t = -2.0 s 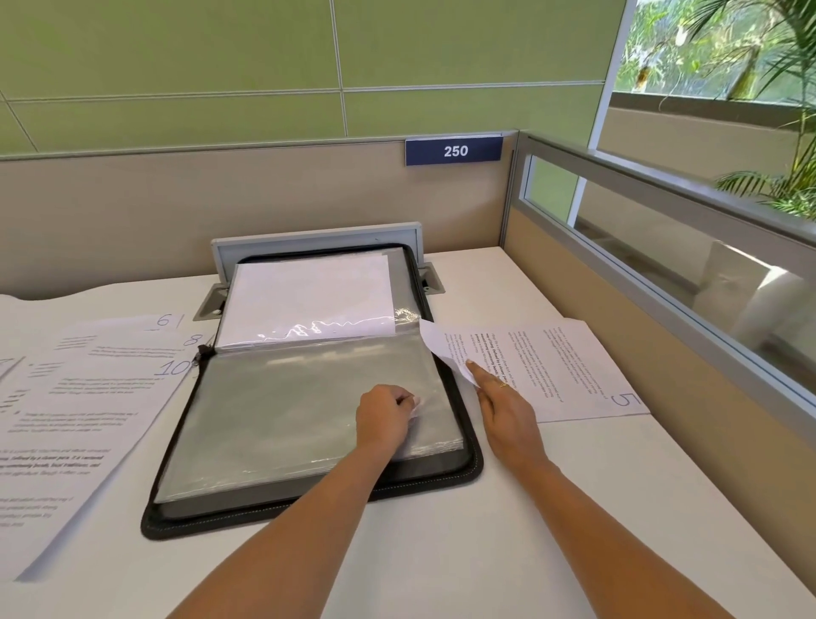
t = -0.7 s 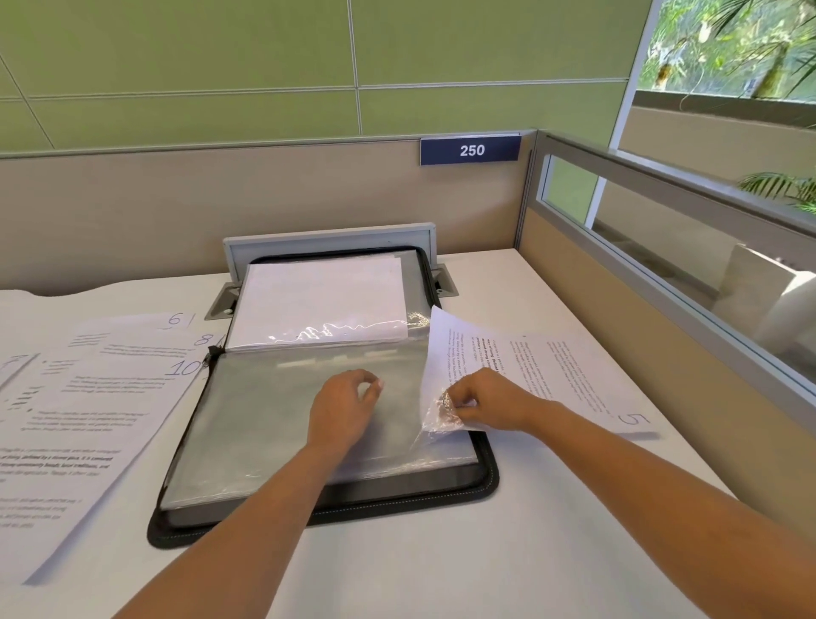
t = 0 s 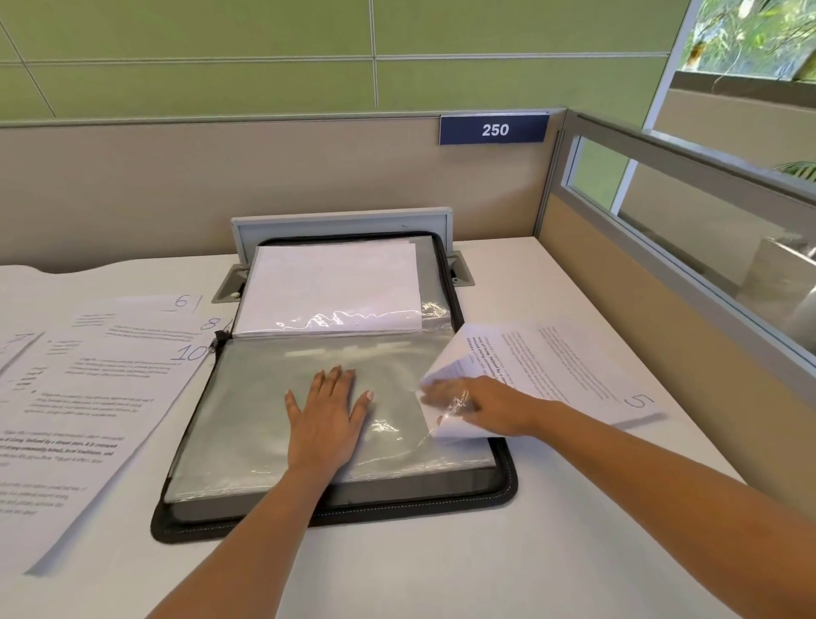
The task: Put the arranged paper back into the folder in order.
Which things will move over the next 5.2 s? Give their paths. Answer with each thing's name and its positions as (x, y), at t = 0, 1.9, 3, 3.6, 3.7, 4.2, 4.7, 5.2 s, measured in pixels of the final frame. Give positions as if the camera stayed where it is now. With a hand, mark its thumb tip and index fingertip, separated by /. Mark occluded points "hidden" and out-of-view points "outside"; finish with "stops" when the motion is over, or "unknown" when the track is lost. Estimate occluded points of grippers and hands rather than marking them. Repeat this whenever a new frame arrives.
printed sheet numbered 5: (542, 376) (548, 380) (516, 377) (522, 381) (522, 382) (508, 386) (454, 386) (443, 388)
left hand: (365, 390)/(351, 365) (447, 358)/(444, 374) (347, 384)/(341, 372) (349, 385)/(343, 374) (350, 385)/(343, 374) (352, 385)/(343, 376) (351, 380)/(343, 367) (354, 391)/(344, 366)
right hand: (442, 410)/(418, 393) (441, 381)/(426, 350) (428, 411)/(405, 384) (417, 417)/(396, 387) (421, 439)/(396, 391) (416, 429)/(396, 379) (388, 436)/(372, 380) (452, 425)/(422, 381)

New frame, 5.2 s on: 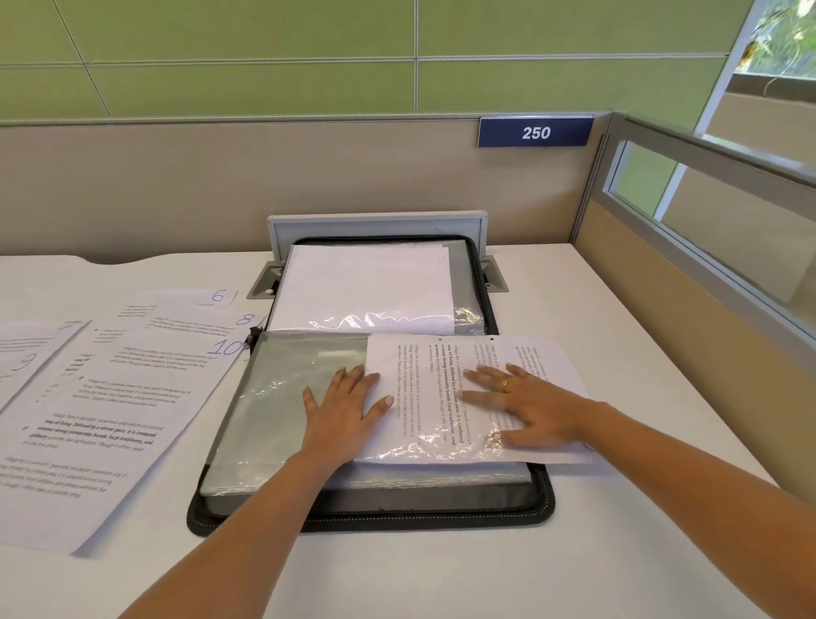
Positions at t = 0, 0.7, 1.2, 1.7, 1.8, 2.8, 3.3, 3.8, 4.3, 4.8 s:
printed sheet numbered 5: (477, 397) (438, 399) (418, 399) (382, 399) (372, 399) (350, 399) (348, 398) (348, 388) (338, 353) (375, 305)
clear plastic sleeve: (370, 407) (371, 409) (371, 409) (371, 407) (371, 407) (372, 403) (371, 401) (374, 387) (373, 349) (388, 298)
left hand: (385, 394)/(376, 368) (412, 415)/(397, 377) (412, 410)/(397, 376) (413, 408)/(398, 375) (412, 409)/(397, 376) (410, 410)/(397, 377) (409, 410)/(396, 381) (390, 433)/(404, 410) (403, 348)/(410, 333) (311, 403)/(313, 377)
right hand: (486, 436)/(455, 388) (468, 406)/(465, 370) (508, 374)/(520, 364) (482, 369)/(483, 359) (477, 375)/(474, 363) (463, 381)/(466, 380) (486, 361)/(474, 376) (492, 337)/(507, 346) (400, 395)/(389, 376) (422, 315)/(422, 272)

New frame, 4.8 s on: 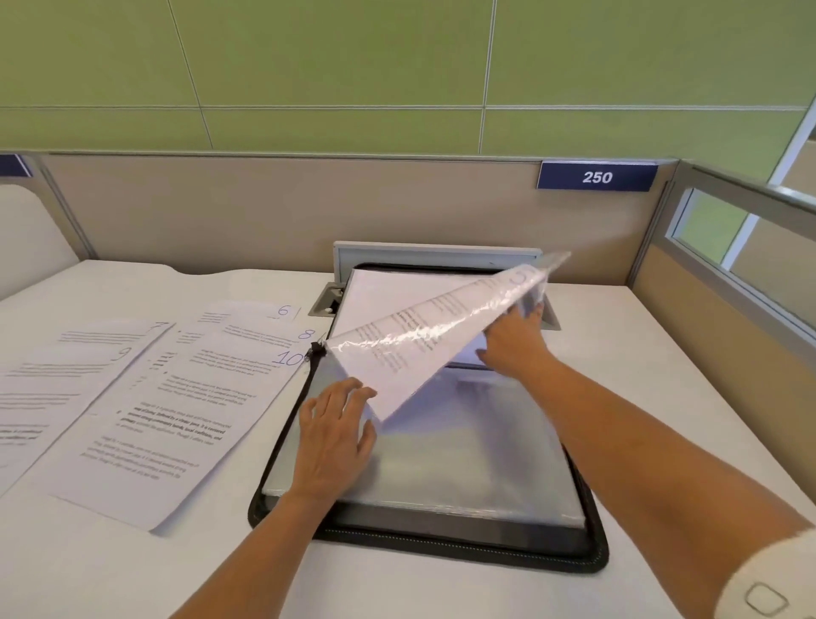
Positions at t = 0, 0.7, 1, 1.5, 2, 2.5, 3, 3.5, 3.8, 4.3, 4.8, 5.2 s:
printed sheet numbered 5: (427, 332) (419, 309) stops
printed sheet numbered 6: (242, 313) (242, 313) (242, 313) (242, 313) (242, 313) (242, 313) (242, 313) (242, 313) (242, 313) (234, 314) (246, 326) (252, 327)
printed sheet numbered 10: (181, 417) (181, 417) (181, 417) (181, 417) (181, 417) (185, 421) (169, 452) (161, 454) stops
printed sheet numbered 8: (265, 333) (265, 333) (265, 333) (265, 333) (265, 333) (265, 333) (236, 341) (224, 348) stops
left hand: (368, 419)/(371, 394) (364, 435)/(354, 426) (363, 428)/(358, 400) (357, 441)/(353, 414) (189, 435)/(191, 416) (130, 406)/(130, 383) (147, 384)/(145, 364) (145, 389)/(158, 368) stops
right hand: (475, 345)/(477, 304) (457, 369)/(461, 328) (459, 400)/(467, 373) (456, 448)/(461, 416) (344, 424)/(352, 416) (235, 395)/(243, 370) (196, 421)/(247, 373) (241, 348)/(265, 337) (257, 324)/(280, 326) (257, 315)/(269, 324) (270, 323)/(284, 308) (263, 326)/(291, 312)

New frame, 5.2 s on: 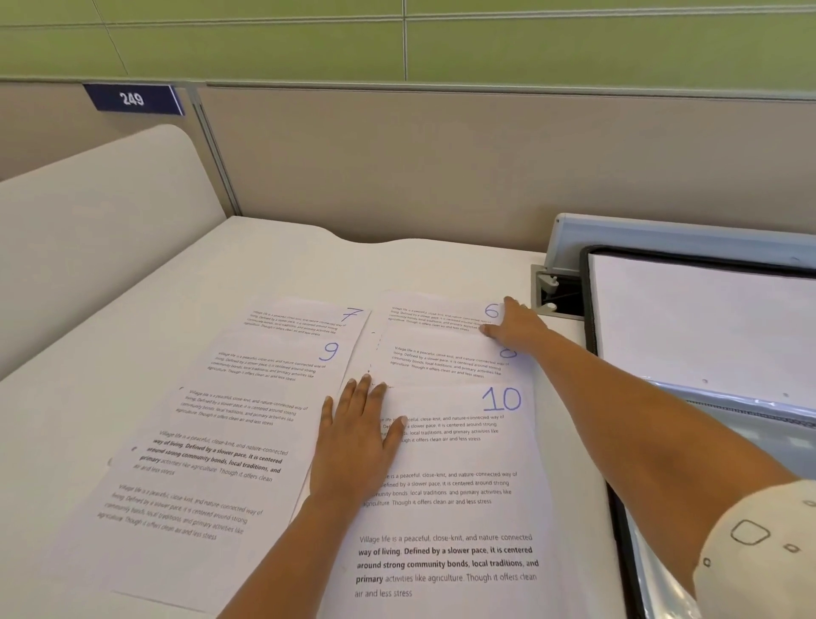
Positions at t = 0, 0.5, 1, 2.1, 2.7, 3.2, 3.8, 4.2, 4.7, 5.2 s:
printed sheet numbered 6: (439, 315) (440, 310) (532, 319) outside outside outside outside outside outside outside
clear plastic sleeve: (765, 453) (765, 453) (765, 453) (765, 453) (765, 453) (765, 453) (765, 453) (765, 453) (752, 514) (732, 510)
left hand: (400, 419)/(380, 374) (400, 421)/(385, 371) (400, 424)/(388, 373) (766, 563)/(705, 482) (803, 578)/(723, 510) outside outside outside outside outside
right hand: (479, 324)/(504, 306) (498, 294)/(501, 307) (640, 245)/(633, 253) outside outside outside outside outside outside outside

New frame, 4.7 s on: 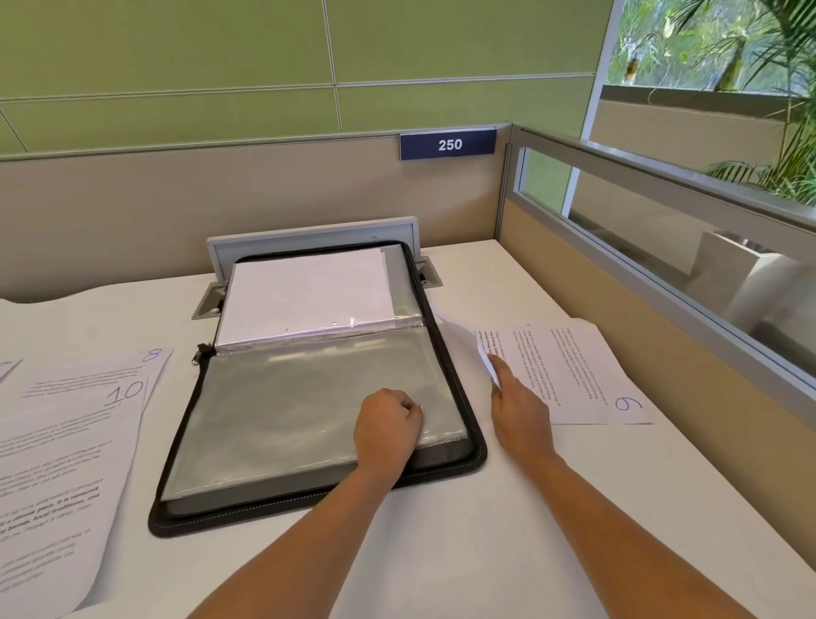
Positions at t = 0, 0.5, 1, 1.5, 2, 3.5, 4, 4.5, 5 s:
printed sheet numbered 6: (548, 371) (544, 369) (548, 370) (529, 361) (536, 360) (515, 375) (503, 365) (501, 377) (508, 380)
left hand: (414, 401)/(412, 405) (456, 393)/(422, 377) (428, 402)/(422, 402) (432, 401)/(422, 390) (436, 400)/(430, 390) (363, 392)/(351, 367) (359, 397)/(353, 368) (423, 355)/(400, 379) (438, 350)/(416, 359)
right hand: (500, 383)/(493, 352) (502, 384)/(493, 354) (499, 386)/(484, 352) (478, 367)/(439, 342) (486, 368)/(449, 347) (426, 416)/(410, 383) (414, 404)/(399, 372) (406, 406)/(404, 362) (406, 404)/(407, 381)

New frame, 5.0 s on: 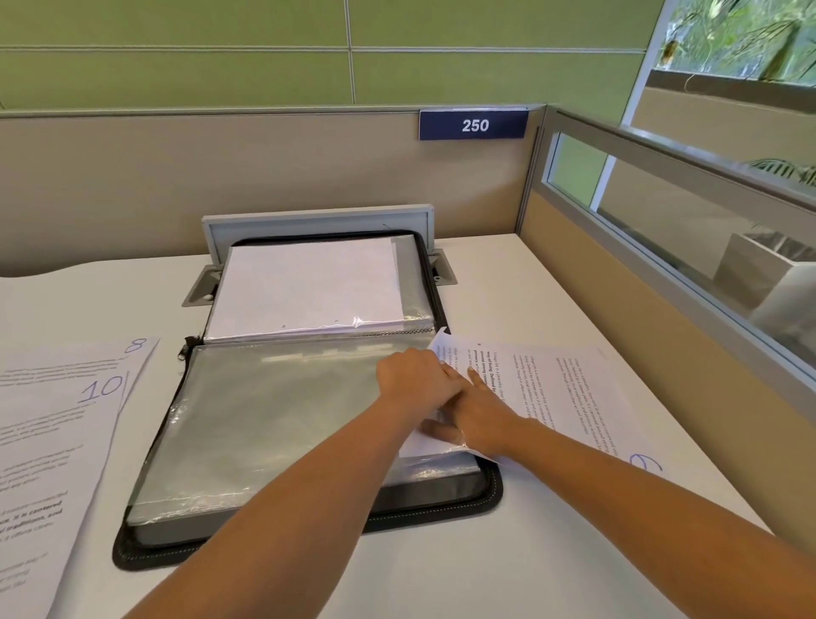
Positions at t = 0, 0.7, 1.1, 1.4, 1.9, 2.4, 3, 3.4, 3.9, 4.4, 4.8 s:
printed sheet numbered 6: (529, 402) (496, 379) (480, 385) (469, 381) (467, 389) (415, 396) (425, 400) (389, 404) (334, 408) (329, 408) (323, 407)
left hand: (452, 363)/(425, 370) (417, 329)/(421, 355) (292, 371)/(282, 372) (293, 389)/(283, 376) (292, 396)/(282, 381) (291, 398)/(283, 379) (294, 394)/(285, 375) (316, 396)/(305, 372) (312, 394)/(299, 374) stops
right hand: (413, 423)/(414, 393) (395, 406)/(399, 398) (374, 399)/(367, 349) (361, 427)/(342, 377) (376, 415)/(359, 376) (351, 449)/(320, 399) (496, 368)/(498, 354) (484, 364)/(483, 355) (440, 347)/(443, 345) (431, 373)/(446, 363) (429, 376)/(443, 364)

